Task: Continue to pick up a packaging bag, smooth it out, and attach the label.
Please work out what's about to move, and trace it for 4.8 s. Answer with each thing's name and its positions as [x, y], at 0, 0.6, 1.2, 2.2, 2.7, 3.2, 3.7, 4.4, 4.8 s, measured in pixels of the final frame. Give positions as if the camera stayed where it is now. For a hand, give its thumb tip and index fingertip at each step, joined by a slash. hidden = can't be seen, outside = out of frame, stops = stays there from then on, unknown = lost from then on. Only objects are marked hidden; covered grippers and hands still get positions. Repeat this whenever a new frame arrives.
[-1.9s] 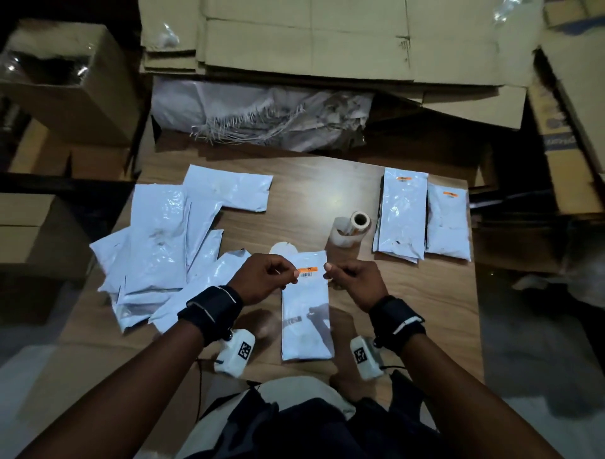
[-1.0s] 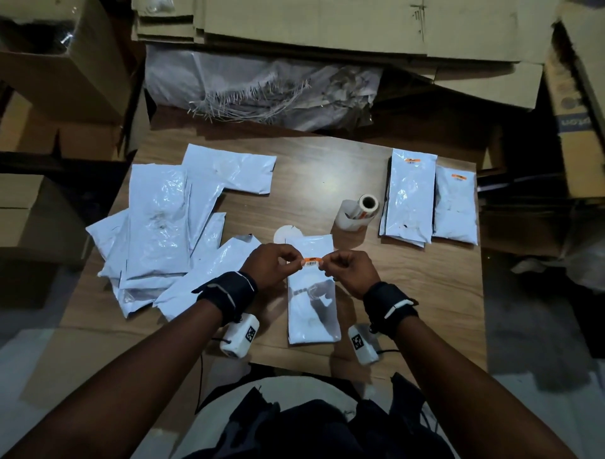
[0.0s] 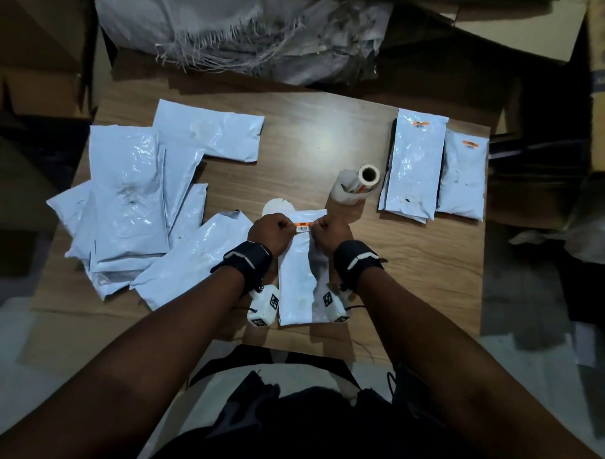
white packaging bag: [304, 269] [304, 269] [304, 269] [304, 269] [304, 267] [380, 252] [470, 184] [466, 172] [467, 171]
orange barcode label: [302, 226] [301, 226] [299, 226] [301, 225] [303, 225] [397, 206] [488, 140] [477, 133] [476, 135]
left hand: [293, 225]/[291, 230] [289, 224]/[290, 231] [293, 224]/[282, 236] [296, 251]/[286, 217] [295, 264]/[289, 263] [378, 261]/[377, 244] [462, 196]/[461, 151] [467, 214]/[474, 142] [464, 215]/[471, 144]
right hand: [312, 224]/[320, 238] [313, 222]/[318, 236] [308, 222]/[317, 226] [302, 253]/[316, 224] [325, 268]/[324, 255] [403, 253]/[404, 249] [492, 182]/[495, 174] [465, 172]/[474, 149] [468, 171]/[476, 147]

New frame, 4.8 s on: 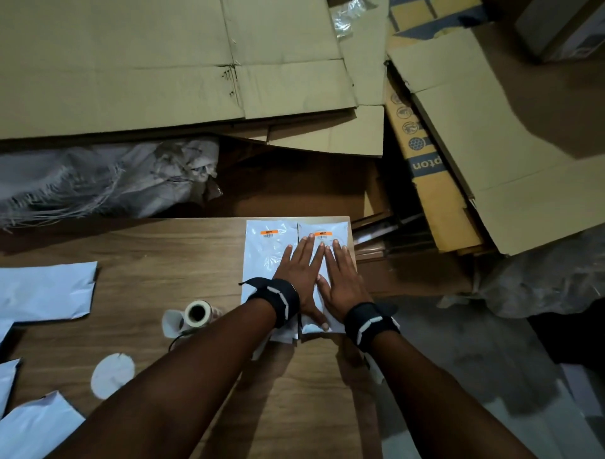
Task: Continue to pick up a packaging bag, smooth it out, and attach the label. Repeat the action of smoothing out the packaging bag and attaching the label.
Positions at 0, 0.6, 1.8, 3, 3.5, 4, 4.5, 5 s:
white packaging bag: outside outside outside [52, 332] [147, 335] [185, 369] [203, 396] [199, 407]
left hand: [329, 325]/[322, 243] [313, 347]/[304, 256] outside outside outside outside outside/[116, 451] outside/[140, 409]
right hand: [318, 276]/[328, 245] [310, 285]/[322, 250] outside outside [30, 397]/[38, 382] [129, 408]/[140, 386] [181, 414]/[186, 401] outside/[155, 409]

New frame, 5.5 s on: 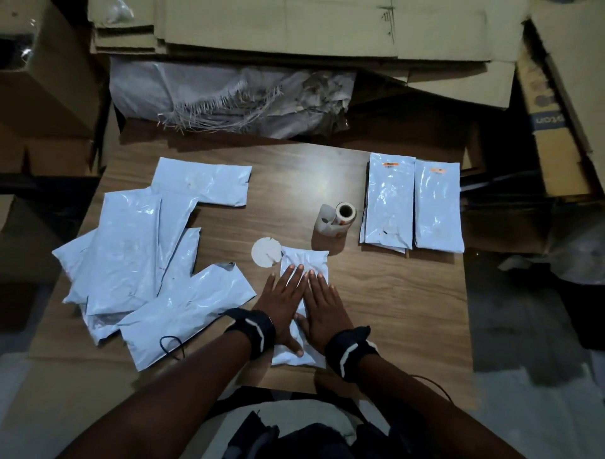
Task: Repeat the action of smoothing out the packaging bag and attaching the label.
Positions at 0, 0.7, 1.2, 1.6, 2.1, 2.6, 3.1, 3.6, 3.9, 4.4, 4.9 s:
white packaging bag: [302, 306] [302, 306] [307, 267] [303, 300] [303, 306] [302, 308] stops
left hand: [304, 351]/[305, 275] [282, 306]/[276, 314] [275, 273]/[290, 276] [280, 287]/[282, 282] [282, 303]/[282, 302] [300, 351]/[301, 273] [300, 349]/[301, 274] [324, 244]/[327, 219] [331, 239]/[326, 229] [330, 234]/[329, 226] [331, 235]/[329, 232]
right hand: [296, 312]/[306, 278] [319, 305]/[321, 309] [335, 285]/[326, 286] [327, 290]/[327, 284] [319, 304]/[326, 295] [291, 335]/[309, 276] [291, 331]/[308, 274] [339, 262]/[343, 253] [340, 243]/[340, 236] [342, 241]/[337, 239] [337, 239]/[337, 242]

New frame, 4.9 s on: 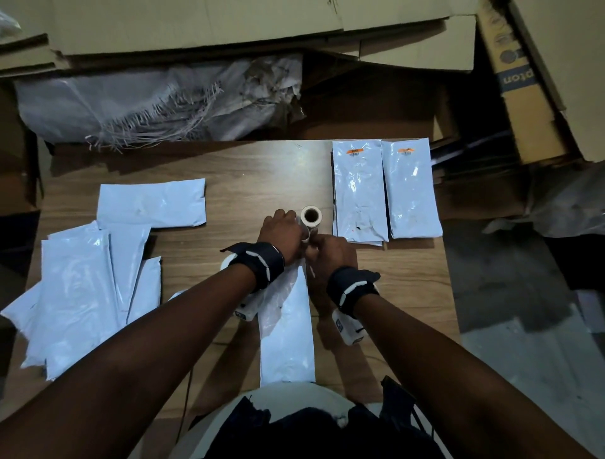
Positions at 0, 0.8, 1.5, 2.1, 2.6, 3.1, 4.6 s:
orange barcode label: hidden [335, 267] [302, 298] [284, 318] [284, 304] [280, 280] [281, 278]
left hand: [300, 242]/[299, 238] [285, 250]/[295, 229] [293, 301]/[293, 303] [283, 319]/[282, 320] [275, 305]/[276, 309] [275, 279]/[274, 287] [279, 274]/[267, 276]
right hand: [307, 246]/[309, 247] [343, 253]/[344, 265] [305, 296]/[322, 299] [293, 321]/[294, 321] [291, 304]/[295, 309] [288, 277]/[292, 287] [286, 273]/[295, 281]

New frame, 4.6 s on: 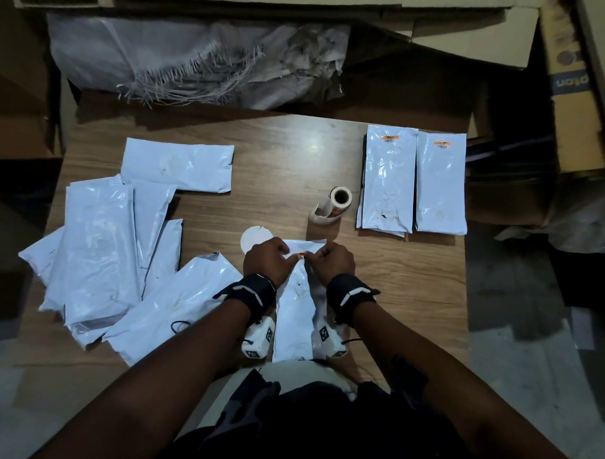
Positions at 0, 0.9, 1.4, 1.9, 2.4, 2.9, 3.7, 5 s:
white packaging bag: [300, 301] [300, 301] [300, 301] [306, 308] [378, 276] [405, 177] [395, 178] [396, 180]
orange barcode label: [302, 256] [300, 254] [300, 254] [305, 263] [390, 234] [410, 130] [401, 135] [397, 137]
left hand: [300, 252]/[288, 252] [299, 286]/[295, 252] [297, 279]/[289, 247] [293, 310]/[282, 295] [363, 286]/[365, 257] [400, 198]/[382, 155] [396, 218]/[391, 144] [324, 219]/[305, 171]
right hand: [307, 252]/[315, 260] [300, 288]/[307, 255] [304, 284]/[309, 251] [323, 303]/[327, 285] [394, 279]/[406, 259] [425, 170]/[435, 151] [389, 172]/[399, 143] [330, 213]/[339, 172]

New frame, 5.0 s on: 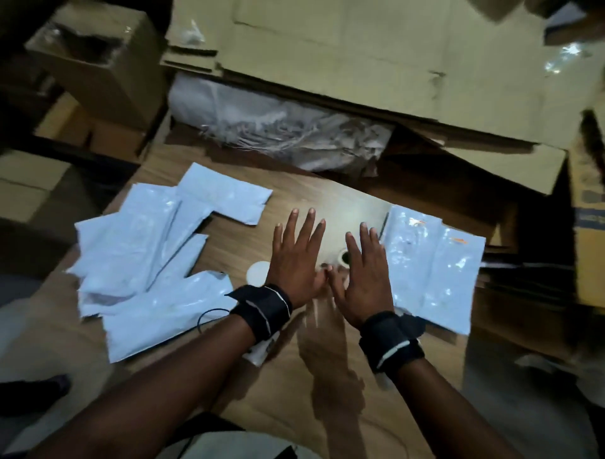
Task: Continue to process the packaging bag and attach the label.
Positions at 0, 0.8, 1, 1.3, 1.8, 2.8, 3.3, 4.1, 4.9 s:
white packaging bag: [165, 314] [189, 312] [192, 313] [194, 306] [211, 300] [279, 342] [263, 306] [269, 305] [266, 309]
left hand: [326, 271]/[320, 223] [171, 299]/[165, 282] [173, 299]/[167, 286] [177, 301]/[166, 290] [189, 281]/[188, 282] [266, 331]/[256, 336] [249, 302]/[247, 305] [268, 328]/[262, 267] [249, 337]/[267, 259]
right hand: [332, 266]/[349, 233] [195, 332]/[201, 301] [205, 331]/[206, 303] [190, 314]/[208, 324] [212, 292]/[213, 305] [285, 342]/[286, 349] [268, 346]/[273, 348] [273, 315]/[285, 299] [252, 313]/[278, 287]

